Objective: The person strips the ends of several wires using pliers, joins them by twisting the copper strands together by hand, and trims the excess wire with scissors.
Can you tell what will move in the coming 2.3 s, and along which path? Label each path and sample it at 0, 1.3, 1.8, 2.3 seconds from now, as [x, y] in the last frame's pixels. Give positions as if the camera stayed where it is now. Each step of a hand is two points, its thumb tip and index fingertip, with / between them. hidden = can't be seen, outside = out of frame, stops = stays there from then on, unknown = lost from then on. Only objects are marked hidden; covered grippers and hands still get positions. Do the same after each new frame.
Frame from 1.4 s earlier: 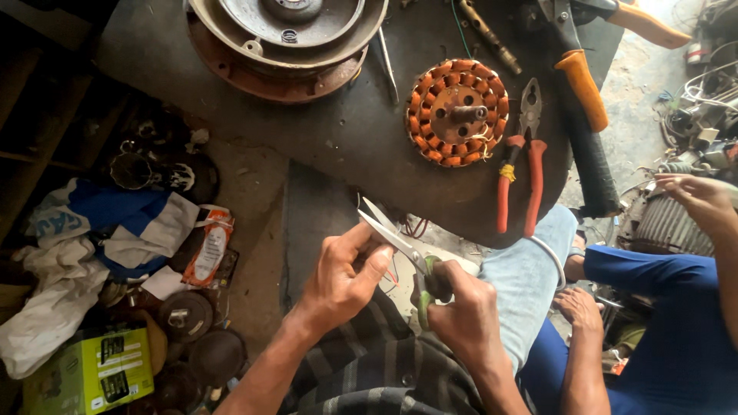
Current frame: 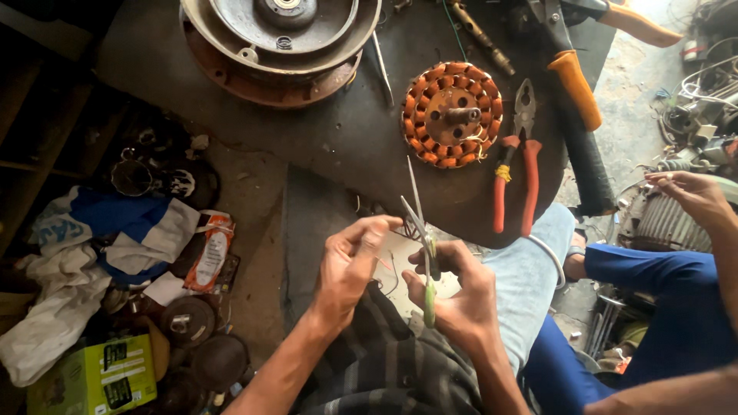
green-handled scissors: [426, 242] [442, 234] [439, 238] [445, 233]
thin red wire: [389, 266] [401, 265] [394, 266] [404, 261]
left hand: [380, 226]/[400, 227] [394, 277]/[392, 279] [377, 241]/[395, 272] [399, 272]/[403, 271]
right hand: [407, 277]/[423, 256] [411, 263]/[423, 247] [411, 269]/[424, 254] [414, 262]/[427, 248]

